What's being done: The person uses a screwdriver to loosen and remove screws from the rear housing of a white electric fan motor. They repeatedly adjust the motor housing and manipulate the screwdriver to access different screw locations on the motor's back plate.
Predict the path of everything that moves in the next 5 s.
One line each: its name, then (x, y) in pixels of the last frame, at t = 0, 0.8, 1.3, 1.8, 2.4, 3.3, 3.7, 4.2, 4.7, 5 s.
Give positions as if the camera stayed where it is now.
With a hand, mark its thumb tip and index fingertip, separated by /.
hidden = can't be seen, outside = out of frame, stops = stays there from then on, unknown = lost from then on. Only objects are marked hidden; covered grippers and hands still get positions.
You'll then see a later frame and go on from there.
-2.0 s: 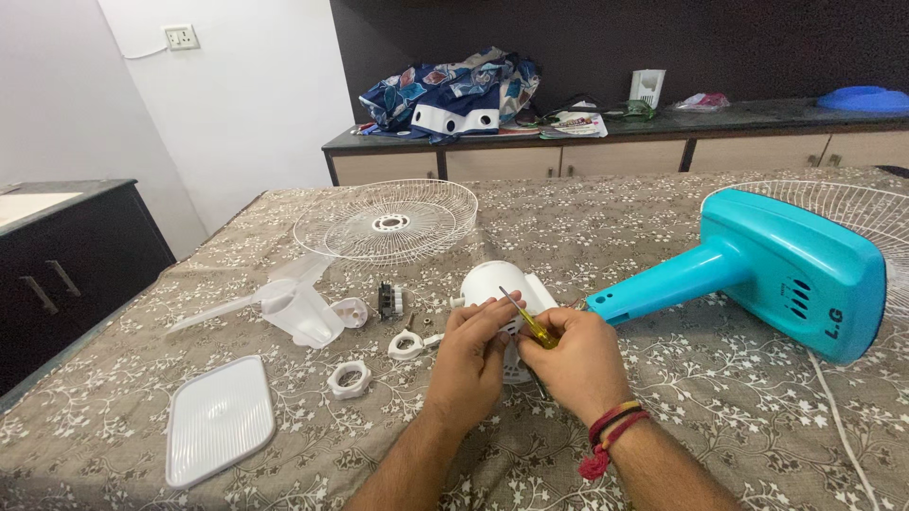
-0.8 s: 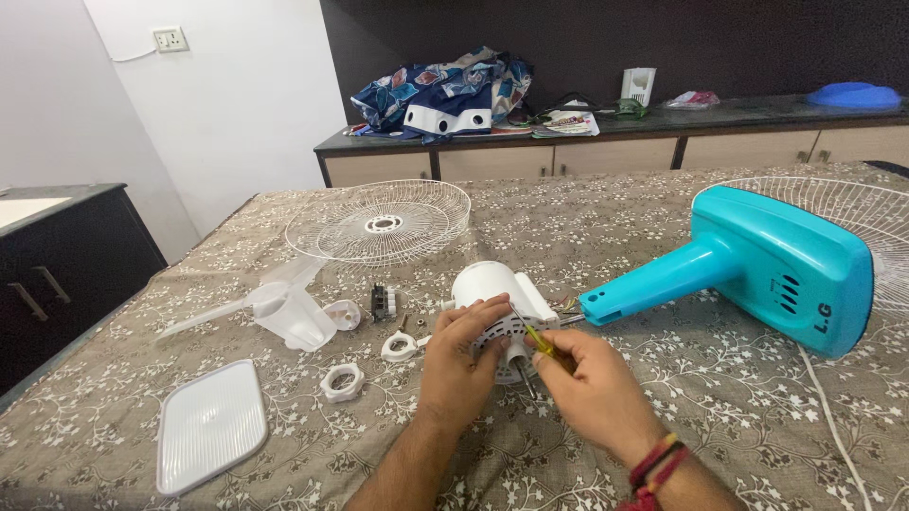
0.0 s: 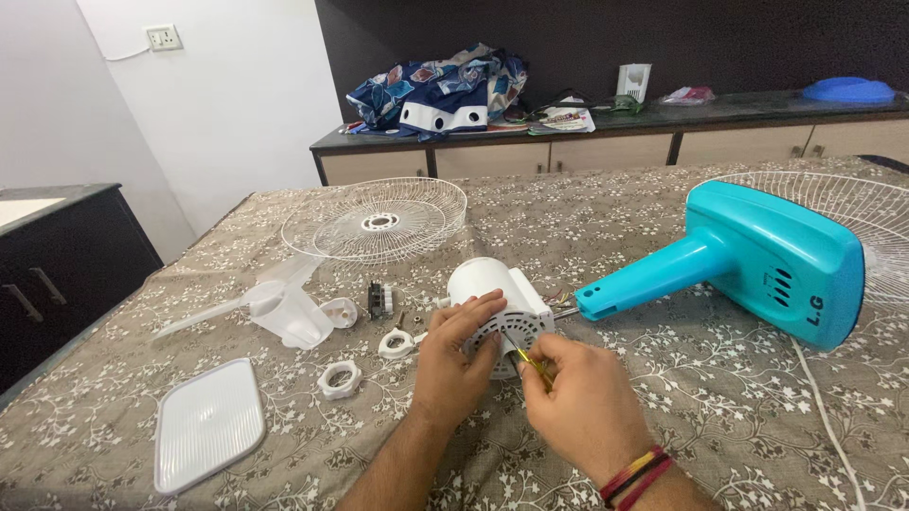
yellow-handled screwdriver: (533, 363) (522, 359) (519, 354) (527, 356) (532, 362) (529, 356) (515, 355) (537, 354) (546, 358) (530, 367)
left hand: (497, 341)/(504, 301) (492, 347)/(500, 306) (495, 344)/(495, 304) (490, 344)/(494, 304) (479, 347)/(469, 305) (484, 355)/(446, 248) (486, 349)/(456, 259) (499, 349)/(438, 293) (493, 349)/(438, 319) (486, 348)/(448, 329)
right hand: (524, 368)/(538, 363) (533, 355)/(542, 358) (527, 355)/(529, 365) (527, 361)/(522, 351) (521, 368)/(519, 348) (525, 362)/(528, 355) (520, 352)/(533, 356) (543, 363)/(543, 345) (547, 368)/(552, 360) (546, 371)/(557, 378)

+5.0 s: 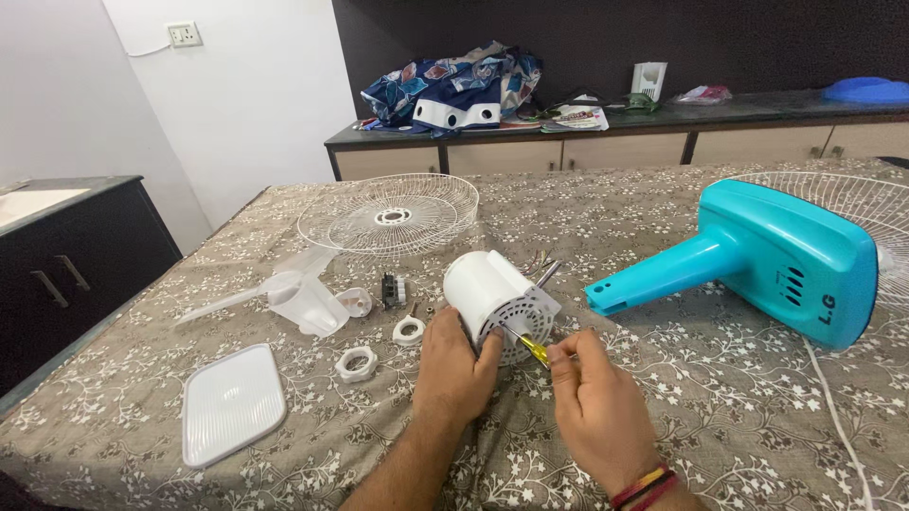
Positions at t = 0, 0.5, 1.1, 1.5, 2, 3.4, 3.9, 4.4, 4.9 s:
yellow-handled screwdriver: (537, 351) (545, 347) (541, 351) (540, 353) (541, 357) (524, 341) (527, 342) stops
left hand: (494, 332)/(458, 314) (494, 331)/(461, 314) (493, 332)/(449, 308) (494, 331)/(452, 309) (494, 331)/(454, 313) (493, 335)/(441, 286) stops
right hand: (552, 354)/(563, 362) (554, 346)/(559, 361) (555, 355)/(560, 368) (541, 360)/(559, 378) (545, 376)/(559, 361) (535, 350)/(547, 340) (536, 332)/(545, 342) (535, 345)/(529, 328) (543, 349)/(535, 331)

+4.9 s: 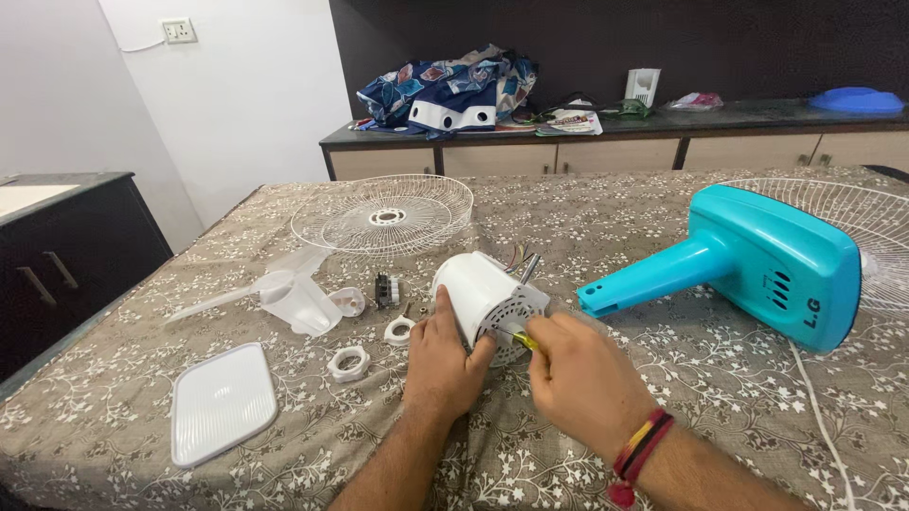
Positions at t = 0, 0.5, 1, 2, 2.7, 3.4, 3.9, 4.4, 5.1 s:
yellow-handled screwdriver: (527, 341) (535, 341) (522, 340) (520, 336) (520, 343) (522, 345) (540, 345) (555, 315) (480, 297)
left hand: (488, 337)/(435, 293) (489, 339)/(434, 294) (489, 339)/(434, 294) (492, 338)/(434, 296) (493, 338)/(438, 292) (493, 342)/(437, 294) (492, 337)/(435, 292) (478, 322)/(428, 293) (474, 317)/(429, 293)
right hand: (538, 353)/(531, 335) (532, 347)/(553, 333) (531, 338)/(550, 347) (525, 346)/(548, 349) (530, 360)/(535, 347) (525, 342)/(535, 346) (537, 352)/(544, 345) (557, 329)/(554, 324) (479, 316)/(483, 300)

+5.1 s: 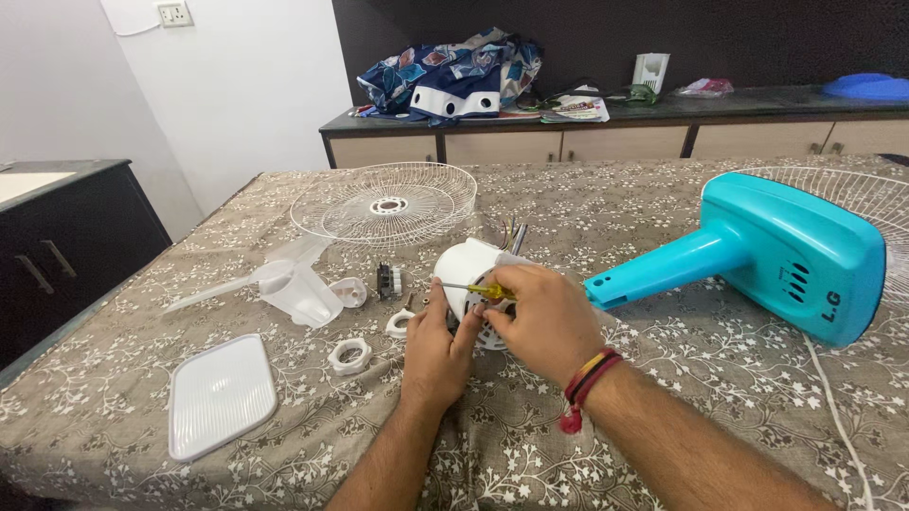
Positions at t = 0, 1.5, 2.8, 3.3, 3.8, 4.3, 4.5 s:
yellow-handled screwdriver: (486, 290) (483, 330) (478, 330) (520, 304) (501, 325) (489, 340) (485, 341)
left hand: (479, 311)/(432, 285) (485, 313)/(438, 285) (488, 316)/(442, 284) (486, 316)/(441, 287) (487, 321)/(442, 283) (494, 318)/(443, 285) (495, 320)/(446, 286)
right hand: (485, 310)/(489, 293) (487, 320)/(487, 310) (487, 322)/(486, 295) (508, 313)/(522, 299) (504, 323)/(505, 293) (505, 326)/(491, 289) (500, 335)/(484, 290)

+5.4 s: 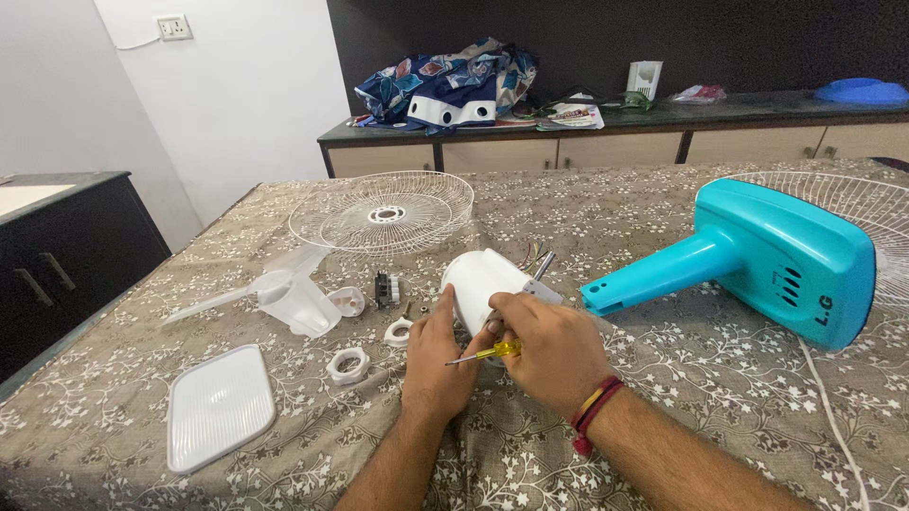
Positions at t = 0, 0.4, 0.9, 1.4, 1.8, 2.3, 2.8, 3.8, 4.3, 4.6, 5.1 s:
yellow-handled screwdriver: (493, 352) (499, 342) (508, 338) (555, 343) (568, 355) (551, 360) (550, 362) (546, 365) (547, 364) (546, 358) (541, 356)
left hand: (495, 328)/(445, 288) (493, 329)/(445, 289) (495, 326)/(445, 291) (495, 325)/(448, 292) (496, 330)/(463, 282) stops
right hand: (509, 342)/(497, 305) (508, 337)/(503, 294) (507, 334)/(519, 296) (560, 351)/(572, 343) (572, 364)/(572, 349) (553, 370)/(555, 360) (546, 372)/(553, 363) (542, 379)/(551, 370) (549, 383)/(559, 369) (554, 365)/(556, 361) (553, 362)/(557, 353)

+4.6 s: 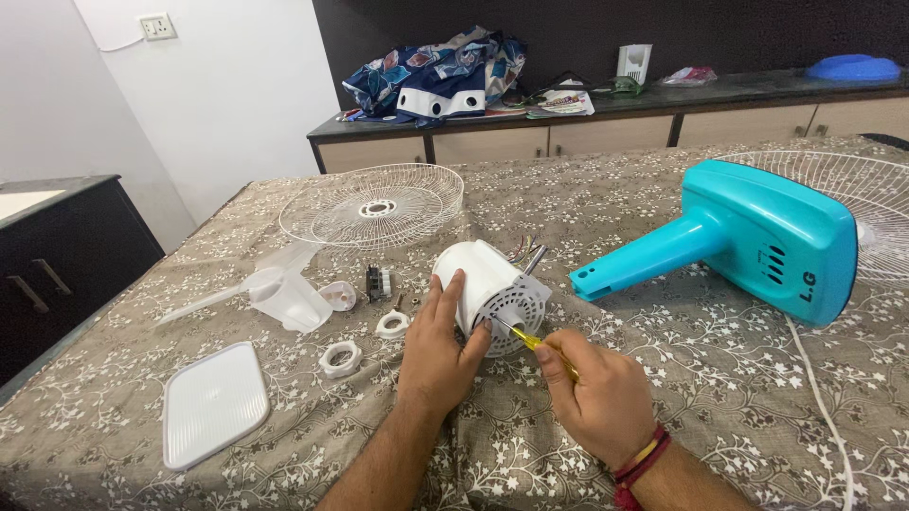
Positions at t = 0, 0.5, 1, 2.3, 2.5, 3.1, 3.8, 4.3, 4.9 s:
yellow-handled screwdriver: (535, 345) (529, 343) (533, 343) (526, 331) (536, 331) (529, 334) (522, 331) (538, 330) (531, 331)
left hand: (485, 325)/(454, 272) (482, 324)/(454, 275) (478, 335)/(453, 284) (483, 332)/(456, 252) (488, 336)/(456, 253) (488, 335)/(449, 255) (486, 325)/(450, 260) stops
right hand: (543, 352)/(546, 347) (541, 348)/(545, 339) (545, 356)/(547, 343) (537, 341)/(553, 337) (540, 340)/(543, 333) (533, 345)/(552, 357) (525, 343)/(538, 331) (536, 339)/(544, 336) (539, 345)/(547, 330)

